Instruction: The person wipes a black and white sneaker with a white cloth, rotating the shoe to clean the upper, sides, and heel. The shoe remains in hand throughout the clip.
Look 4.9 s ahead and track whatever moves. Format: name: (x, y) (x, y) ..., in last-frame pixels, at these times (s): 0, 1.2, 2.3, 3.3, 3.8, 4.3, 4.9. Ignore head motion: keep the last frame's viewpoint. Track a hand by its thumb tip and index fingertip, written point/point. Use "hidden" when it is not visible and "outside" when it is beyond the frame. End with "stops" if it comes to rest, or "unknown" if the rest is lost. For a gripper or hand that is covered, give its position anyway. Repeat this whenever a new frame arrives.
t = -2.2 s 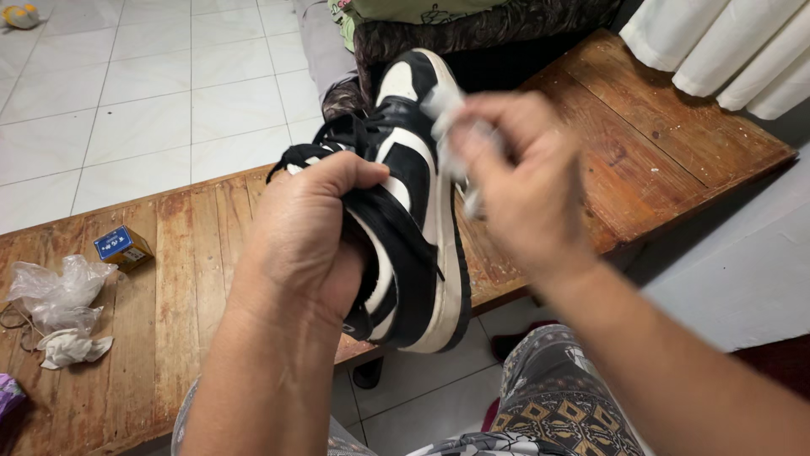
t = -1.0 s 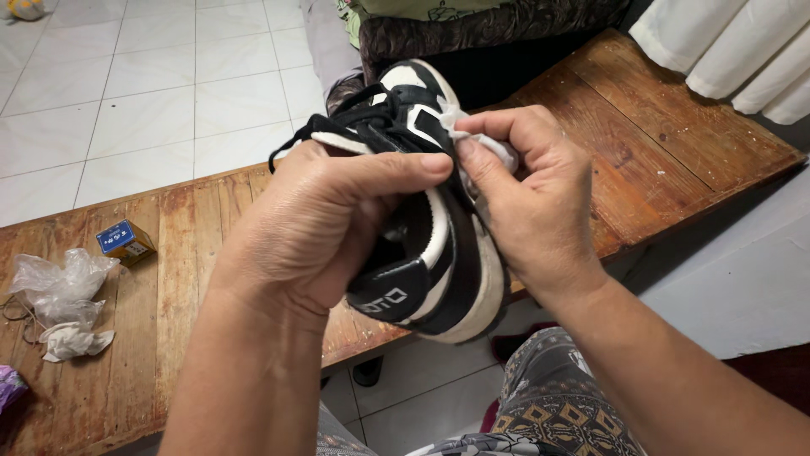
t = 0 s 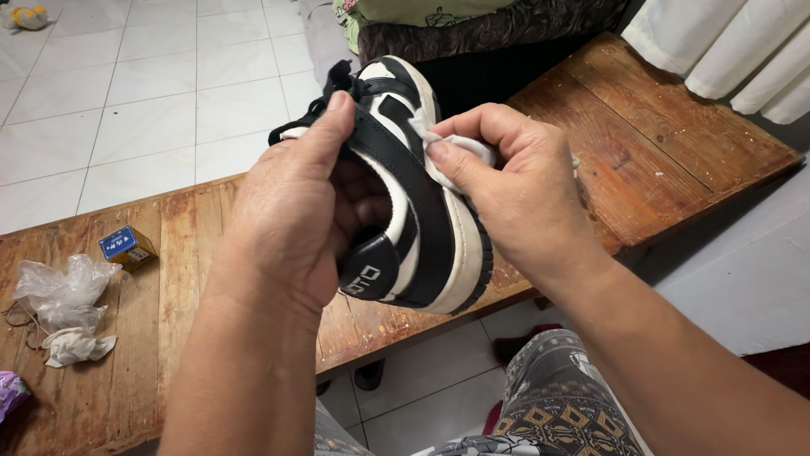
black and white sneaker: (396, 193) (409, 224) (404, 212) (387, 194) (400, 200) (409, 213) (416, 221)
white wiping cloth: (452, 152) (433, 116) (440, 152) (444, 178) (421, 136) (438, 115) (419, 122)
left hand: (336, 100)/(373, 124) (341, 105)/(380, 136) (321, 105)/(370, 130) (295, 99)/(345, 118) (311, 103)/(360, 132) (332, 108)/(375, 132) (349, 114)/(389, 143)
right hand: (432, 148)/(427, 145) (430, 117)/(429, 111) (421, 151)/(413, 138) (435, 194)/(432, 190) (425, 142)/(416, 131) (434, 115)/(429, 111) (413, 131)/(415, 127)

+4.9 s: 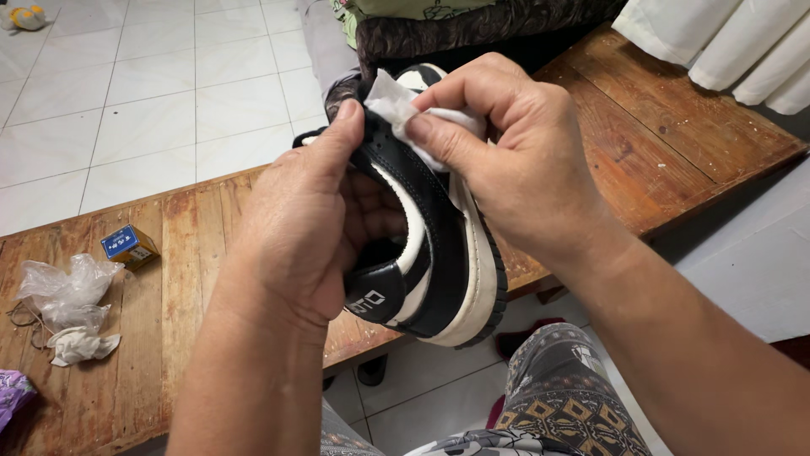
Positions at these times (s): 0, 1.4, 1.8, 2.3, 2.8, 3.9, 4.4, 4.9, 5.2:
black and white sneaker: (415, 218) (406, 207) (408, 202) (407, 202) (391, 202) (365, 144) (420, 172) (411, 215) (419, 183)
white wiping cloth: (418, 117) (459, 141) (478, 126) (470, 121) (454, 168) (446, 146) (481, 129) (428, 158) (456, 126)
left hand: (347, 109)/(388, 138) (331, 111)/(370, 139) (318, 102)/(359, 123) (320, 101)/(359, 128) (364, 128)/(375, 140) (419, 189)/(382, 109) (429, 172)/(423, 118) (356, 55)/(362, 66) (343, 77)/(348, 58)
right hand: (411, 126)/(413, 122) (452, 142)/(452, 135) (472, 120)/(466, 110) (465, 117)/(465, 108) (439, 164)/(427, 159) (441, 149)/(435, 142) (482, 130)/(466, 140) (435, 178)/(433, 173) (448, 100)/(432, 101)

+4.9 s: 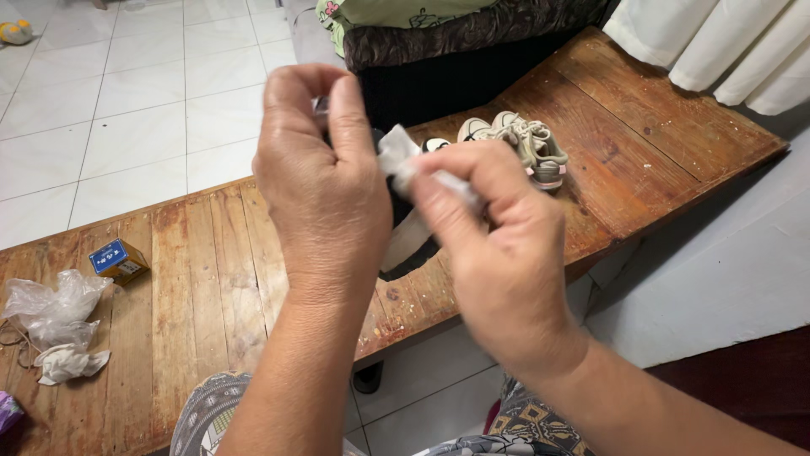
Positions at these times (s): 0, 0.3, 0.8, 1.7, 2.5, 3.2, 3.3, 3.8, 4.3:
black and white sneaker: (400, 222) (407, 190) (422, 207) (388, 189) (375, 178) (375, 185) (384, 178) (386, 180) (391, 186)
white wiping cloth: (415, 165) (441, 133) (430, 117) (448, 170) (442, 172) (420, 157) (432, 153) (434, 149) (434, 123)
left hand: (342, 65)/(348, 76) (329, 88)/(334, 69) (336, 76)/(353, 51) (348, 85)/(322, 67) (307, 94)/(294, 59) (312, 78)/(293, 64) (320, 79)/(303, 74) (320, 78)/(308, 74) (320, 83)/(315, 50)
right hand: (423, 185)/(420, 180) (433, 108)/(418, 109) (427, 129)/(420, 122) (434, 165)/(427, 159) (436, 166)/(423, 173) (427, 180)/(424, 177) (434, 162)/(426, 165) (416, 133)/(408, 138) (438, 118)/(426, 114)

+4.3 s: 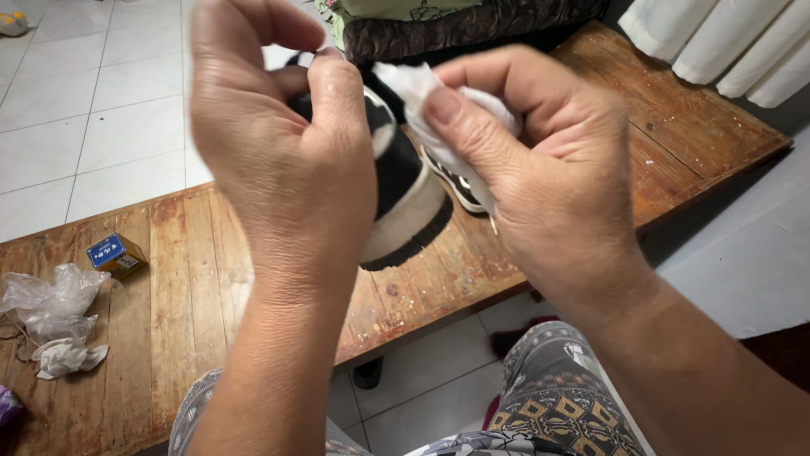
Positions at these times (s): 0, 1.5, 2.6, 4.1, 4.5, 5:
black and white sneaker: (392, 177) (423, 176) (395, 164) (425, 199) (444, 205) (290, 207)
white wiping cloth: (437, 111) (448, 88) (444, 118) (413, 85) (452, 135) (488, 155)
left hand: (320, 69)/(314, 35) (373, 51)/(392, 142) (328, 27)/(359, 139) (379, 52)/(397, 147) (407, 64)/(410, 166) (466, 67)/(447, 180)
right hand: (441, 107)/(429, 102) (431, 44)/(418, 51) (449, 130)/(446, 120) (437, 100)/(431, 82) (447, 88)/(413, 86) (471, 61)/(454, 102)

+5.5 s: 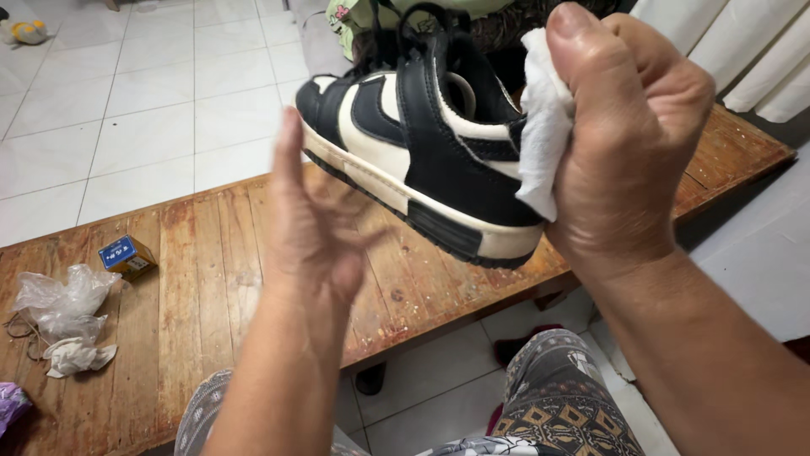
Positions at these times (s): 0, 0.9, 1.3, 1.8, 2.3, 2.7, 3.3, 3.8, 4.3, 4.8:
black and white sneaker: (418, 146) (402, 228) (404, 235) (419, 261) (423, 252) (435, 256) (453, 262) (455, 267) (451, 261) (449, 264)
white wiping cloth: (542, 120) (406, 216) (394, 221) (401, 207) (404, 202) (413, 110) (427, 125) (436, 134) (468, 69) (426, 135)
left hand: (297, 115)/(307, 140) (338, 127)/(402, 163) (339, 120)/(408, 164) (345, 134)/(402, 160) (349, 131)/(410, 152) (365, 143)/(417, 153) (388, 149)/(395, 183) (471, 199)/(384, 184) (475, 206)/(382, 186) (466, 197)/(378, 183)
right hand: (568, 40)/(569, 144) (407, 186)/(402, 178) (391, 216)/(384, 201) (404, 215)/(386, 186) (389, 180)/(388, 171) (431, 83)/(418, 78) (420, 93)/(416, 90) (418, 111)/(419, 104) (466, 35)/(467, 42) (430, 136)/(413, 115)

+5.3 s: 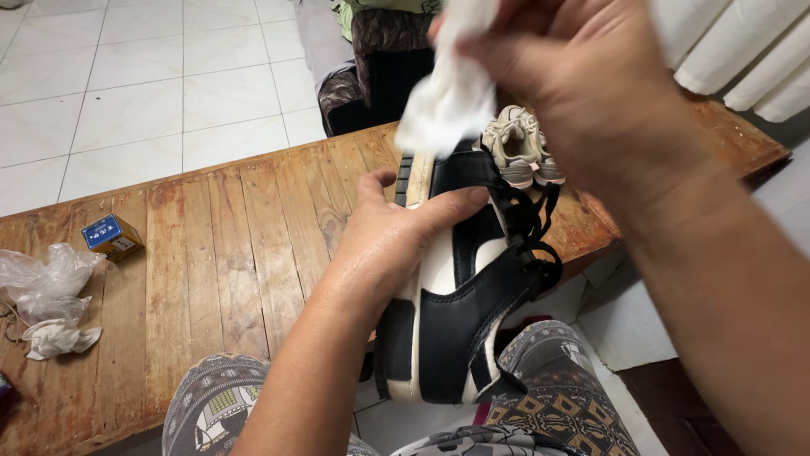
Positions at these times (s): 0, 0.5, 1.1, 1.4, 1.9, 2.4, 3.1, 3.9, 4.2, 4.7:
black and white sneaker: (458, 256) (471, 255) (468, 254) (479, 259) (469, 254) (466, 261) (469, 267) (485, 272) (482, 271) (465, 267)
white wiping cloth: (449, 86) (456, 102) (448, 41) (460, 54) (450, 43) (421, 84) (422, 80) (458, 79) (462, 73) (405, 161)
left hand: (485, 191)/(396, 171) (483, 189)/(401, 176) (478, 190)/(400, 178) (469, 194)/(475, 191) (440, 181)/(471, 197) (432, 179)/(465, 191) (413, 167)/(464, 189) (442, 177)/(485, 204) (446, 175)/(490, 203) (373, 158)/(427, 158)
right hand: (462, 35)/(455, 17) (460, 101)/(442, 90) (450, 62)/(451, 54) (452, 63)/(454, 50) (455, 50)/(448, 57) (444, 95)/(464, 87) (424, 89)/(435, 72) (463, 90)/(467, 82) (468, 87)/(472, 84) (408, 164)/(404, 148)

